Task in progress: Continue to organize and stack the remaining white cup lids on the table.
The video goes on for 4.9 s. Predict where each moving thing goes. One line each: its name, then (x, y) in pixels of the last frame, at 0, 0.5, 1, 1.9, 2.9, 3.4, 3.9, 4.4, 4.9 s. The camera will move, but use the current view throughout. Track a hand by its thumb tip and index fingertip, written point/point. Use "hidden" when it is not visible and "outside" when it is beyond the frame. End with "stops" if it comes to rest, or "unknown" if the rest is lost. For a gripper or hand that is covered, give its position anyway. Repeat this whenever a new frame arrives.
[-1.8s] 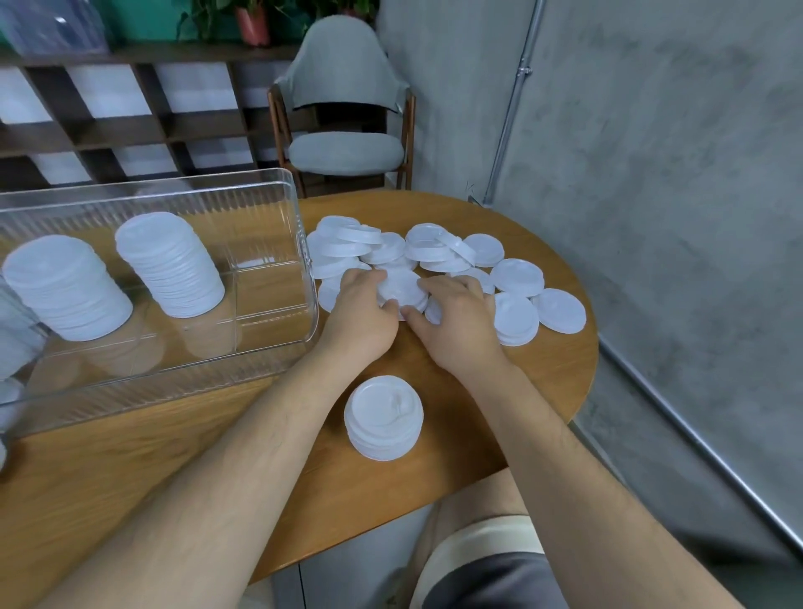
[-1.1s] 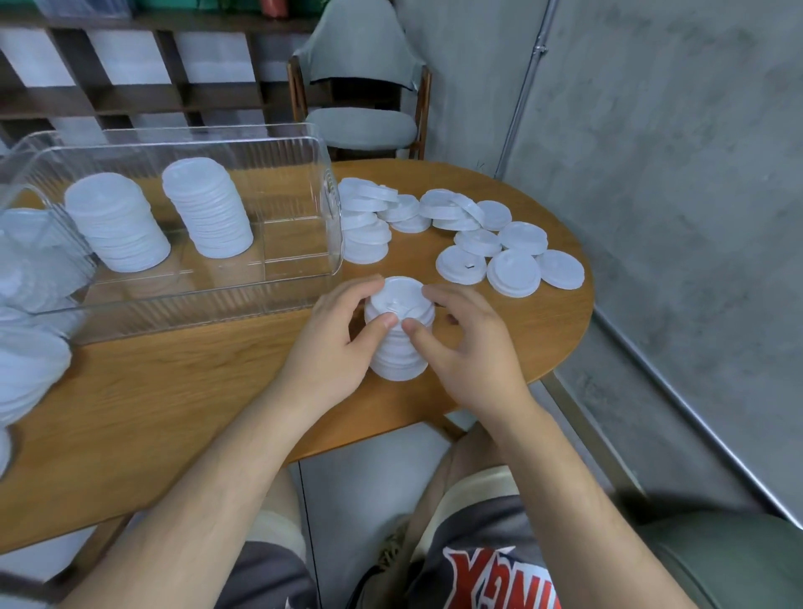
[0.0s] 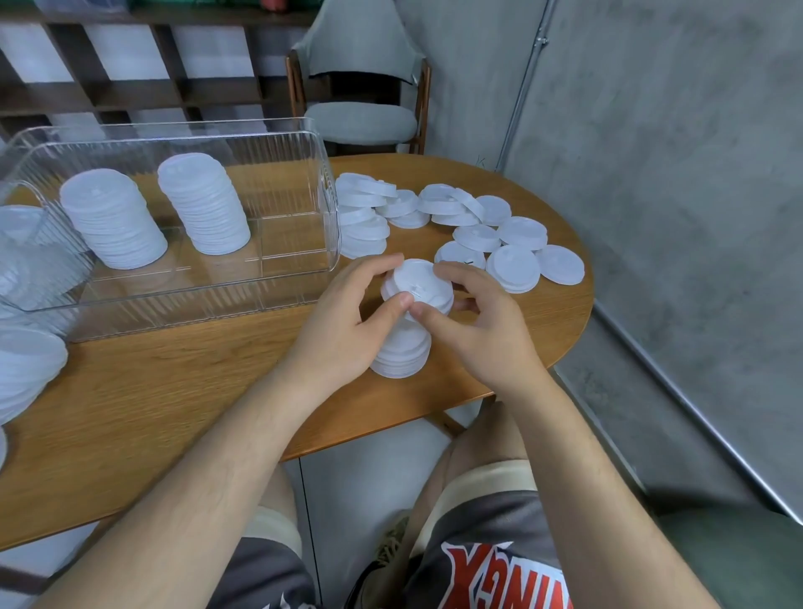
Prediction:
small bunch of white cup lids: (418, 286) (450, 306) (461, 293) (452, 297) (467, 311) (465, 315) (465, 286) (399, 310) (400, 329)
white cup lid: (397, 332) (397, 332) (400, 334) (384, 310) (397, 331) (408, 337) (408, 337) hidden hidden
left hand: (407, 294)/(401, 255) (413, 354)/(391, 302) (415, 358)/(394, 303) (393, 338)/(365, 290) (384, 342)/(390, 310) (450, 293)/(444, 269) (449, 287)/(456, 257) (382, 326)/(384, 288) (382, 346)/(386, 309)
right hand: (416, 305)/(433, 270) (442, 316)/(464, 287) (461, 292)/(476, 278) (442, 305)/(462, 282) (396, 351)/(401, 323) (455, 316)/(473, 297) (454, 301)/(475, 274) (408, 335)/(416, 295) (410, 350)/(418, 309)

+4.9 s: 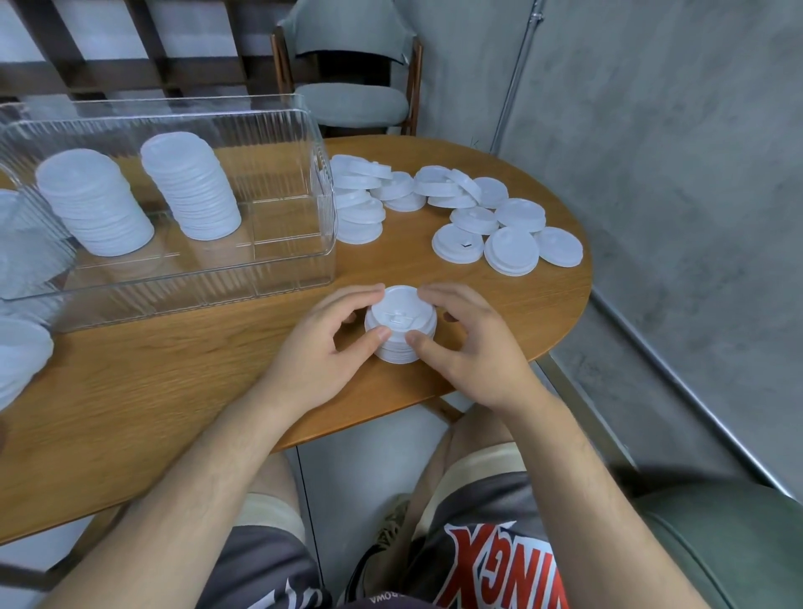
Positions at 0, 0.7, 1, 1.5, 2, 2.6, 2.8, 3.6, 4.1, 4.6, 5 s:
white cup lid with open sip hole: (457, 242) (459, 241) (452, 244) (433, 253) (405, 297) (400, 310) (403, 315) (403, 315) (403, 315) hidden hidden
white cup lid: (512, 247) (512, 247) (512, 247) (512, 247) (512, 247) (512, 247) (512, 247) (514, 248) (484, 236) (405, 288) (402, 304)
left hand: (383, 331)/(385, 293) (452, 252)/(446, 242) (444, 255)/(444, 245) (437, 257)/(424, 230) (398, 317)/(392, 277) (392, 332)/(388, 289) (413, 291)/(408, 254) (495, 255)/(500, 238) (479, 251)/(473, 212) (396, 303)/(390, 265) (392, 321)/(385, 282)
right hand: (410, 334)/(418, 292) (465, 264)/(473, 246) (456, 267)/(469, 242) (445, 263)/(458, 238) (426, 310)/(433, 279) (414, 330)/(423, 296) (438, 295)/(444, 261) (509, 267)/(528, 249) (487, 253)/(508, 228) (411, 307)/(425, 276) (407, 326)/(421, 293)

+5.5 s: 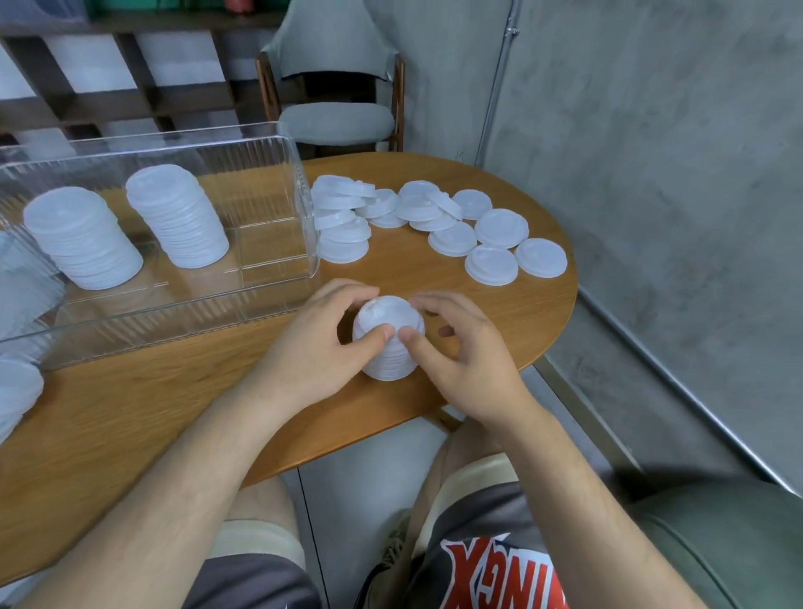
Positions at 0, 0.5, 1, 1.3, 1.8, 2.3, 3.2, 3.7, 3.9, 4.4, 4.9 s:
white cup lid: (491, 264) (495, 259) (489, 267) (483, 271) (425, 258) (388, 317) (402, 337) stops
white cup lid: (541, 257) (541, 257) (541, 257) (541, 257) (541, 257) (541, 257) (541, 257) (540, 256) (540, 258) (518, 260) (415, 273)
left hand: (388, 325)/(382, 291) (486, 265)/(478, 250) (475, 271)/(479, 246) (463, 278)/(461, 272) (412, 273)/(410, 233) (377, 332)/(373, 289) (456, 264)/(456, 231) (525, 263)/(523, 242) (518, 264)/(521, 252) (505, 260)/(506, 243) (397, 283)/(398, 254)
right hand: (404, 330)/(410, 302) (488, 273)/(508, 254) (491, 279)/(508, 262) (479, 289)/(496, 269) (427, 283)/(447, 242) (401, 335)/(408, 297) (457, 274)/(460, 248) (542, 266)/(563, 243) (536, 268)/(555, 253) (509, 278)/(533, 259) (417, 298)/(430, 263)

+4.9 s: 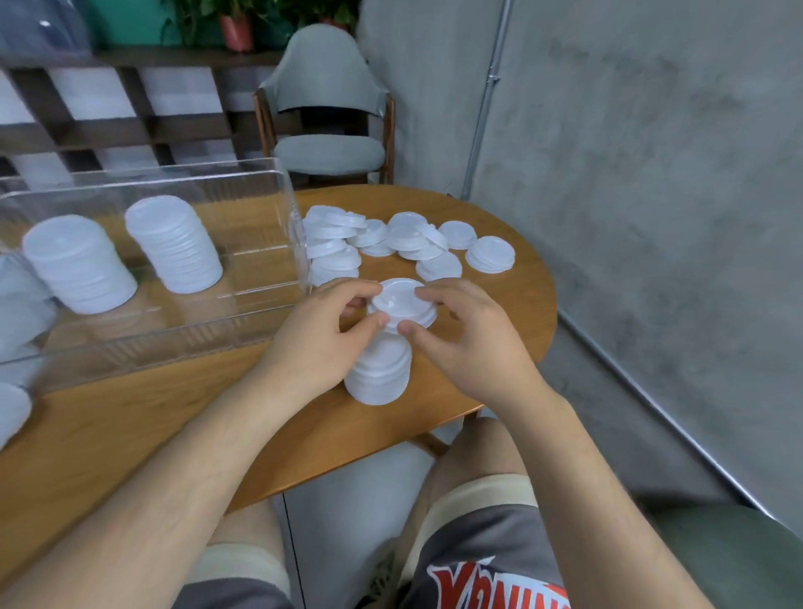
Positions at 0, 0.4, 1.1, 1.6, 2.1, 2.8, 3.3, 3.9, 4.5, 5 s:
white cup lid: (401, 303) (375, 338) (376, 347) (376, 347) (376, 347) (376, 347) (376, 347) hidden hidden hidden
white cup lid: (491, 252) (491, 252) (491, 252) (491, 252) (484, 252) (456, 298) (442, 316) (390, 322) (375, 343) (376, 344)
white cup lid: (433, 236) (433, 236) (433, 236) (433, 236) (437, 238) (402, 280) (387, 306) (377, 304) stops
left hand: (384, 313)/(385, 285) (357, 350)/(359, 322) (369, 334)/(369, 305) (440, 260)/(438, 235) (447, 239)/(435, 223) (411, 287)/(396, 268) (404, 292)/(397, 276) (379, 348)/(367, 299) (361, 367)/(357, 322) (346, 276)/(363, 284)
right hand: (402, 326)/(415, 293) (385, 356)/(394, 326) (396, 338)/(398, 312) (457, 265)/(465, 247) (473, 251)/(496, 235) (443, 310)/(456, 284) (429, 325)/(449, 298) (382, 340)/(398, 297) (381, 361)/(388, 320) (400, 315)/(410, 296)

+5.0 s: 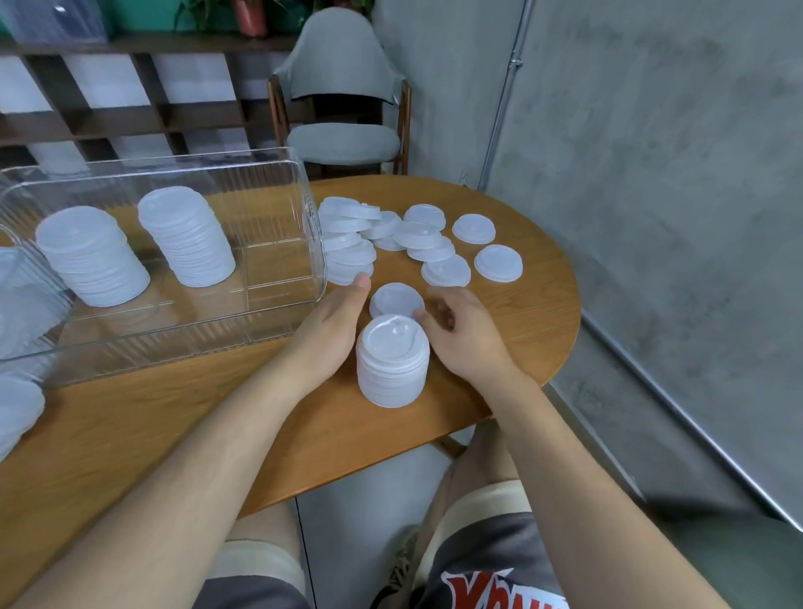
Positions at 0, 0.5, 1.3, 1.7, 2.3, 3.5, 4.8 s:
white cup lid: (397, 303) (405, 285) (391, 335) (391, 335) (395, 341) (395, 341) hidden
white cup lid: (417, 235) (417, 235) (417, 235) (417, 235) (417, 235) (427, 213) (394, 337)
left hand: (363, 272)/(379, 280) (373, 259)/(388, 271) (385, 354)/(369, 306) (385, 352)/(371, 305) (411, 300)/(399, 261) (421, 217)/(407, 194) (396, 317)/(390, 282)
right hand: (417, 313)/(428, 293) (409, 303)/(423, 283) (401, 358)/(408, 316) (403, 355)/(410, 318) (429, 299)/(431, 276) (436, 221)/(445, 204) (422, 322)/(423, 297)

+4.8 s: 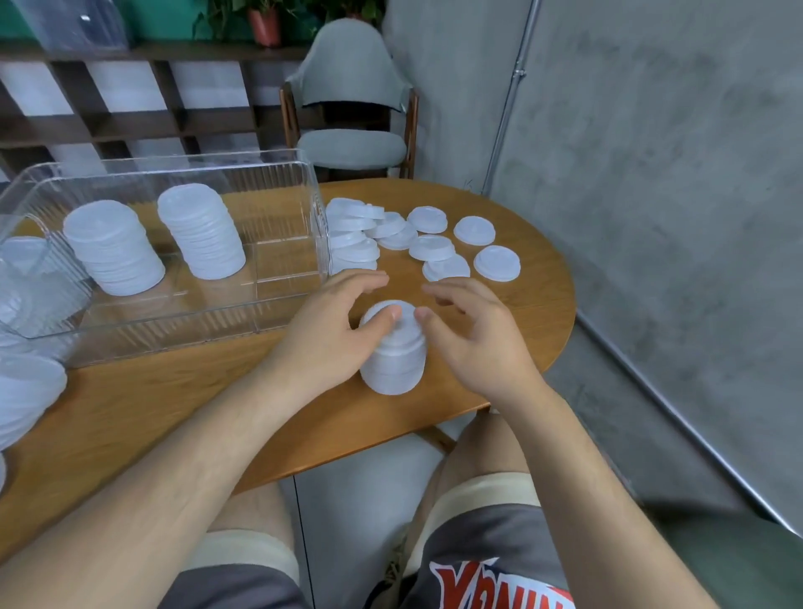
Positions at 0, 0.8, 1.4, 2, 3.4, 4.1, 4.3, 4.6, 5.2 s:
white cup lid: (432, 247) (435, 244) (434, 224) (401, 292) (397, 324) (397, 324) (397, 324) (397, 324) hidden
white cup lid: (447, 267) (447, 267) (447, 267) (447, 267) (447, 267) (447, 267) (446, 256) (434, 242) (395, 302)
left hand: (395, 307)/(390, 274) (420, 245)/(415, 252) (425, 228)/(416, 208) (395, 304)/(382, 271) (418, 274)/(413, 252) (436, 272)/(429, 266) (440, 265)/(436, 256) (428, 244)/(419, 217) (383, 316)/(378, 286)
right hand: (420, 312)/(421, 290) (438, 254)/(449, 261) (442, 233)/(454, 219) (410, 309)/(425, 284) (436, 286)/(442, 266) (447, 277)/(462, 260) (447, 266)/(462, 250) (442, 252)/(450, 234) (405, 319)/(407, 296)

